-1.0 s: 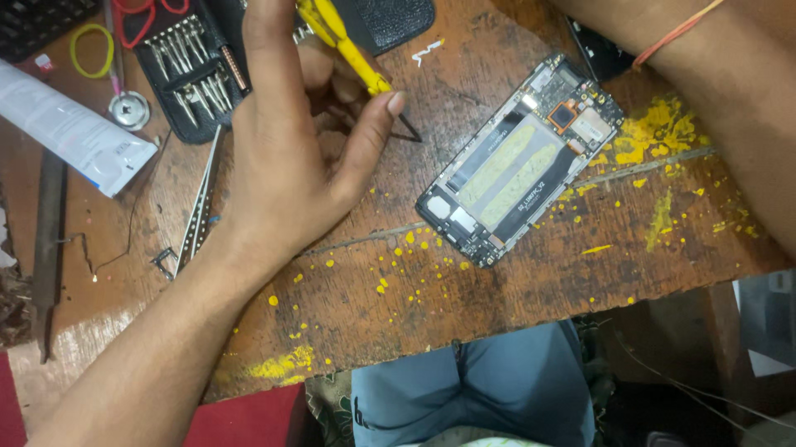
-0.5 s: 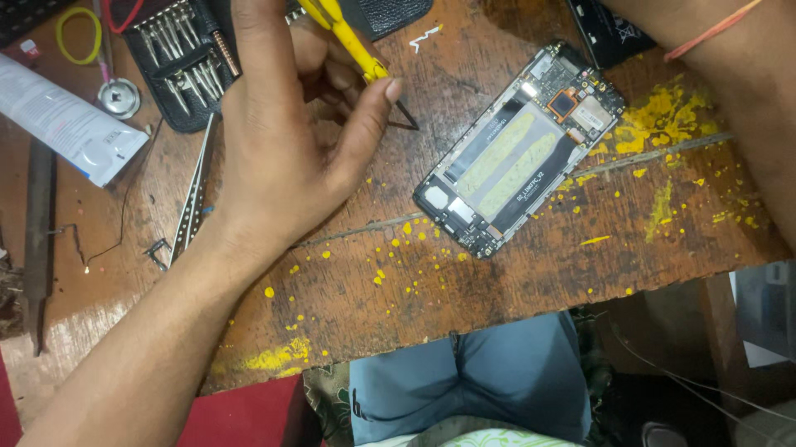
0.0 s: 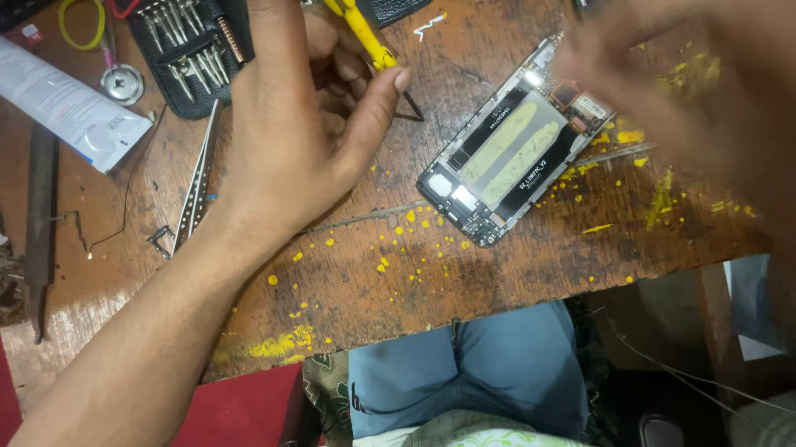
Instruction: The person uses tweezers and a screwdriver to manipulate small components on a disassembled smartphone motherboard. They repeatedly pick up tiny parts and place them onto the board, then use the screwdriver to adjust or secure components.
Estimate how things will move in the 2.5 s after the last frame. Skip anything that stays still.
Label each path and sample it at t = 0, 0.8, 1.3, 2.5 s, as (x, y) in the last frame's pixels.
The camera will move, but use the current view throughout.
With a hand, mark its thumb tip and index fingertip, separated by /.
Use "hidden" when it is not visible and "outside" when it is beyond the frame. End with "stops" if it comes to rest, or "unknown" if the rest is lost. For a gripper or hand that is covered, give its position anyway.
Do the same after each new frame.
yellow-handled screwdriver: (368, 41) (385, 57) (393, 69) (393, 72)
left hand: (389, 77)/outside (398, 83)/(349, 68) (394, 93)/(366, 79) (394, 91)/(369, 83)
right hand: (592, 83)/(606, 50) (498, 253)/(525, 226) (514, 250)/(559, 236) (497, 243)/(528, 240)

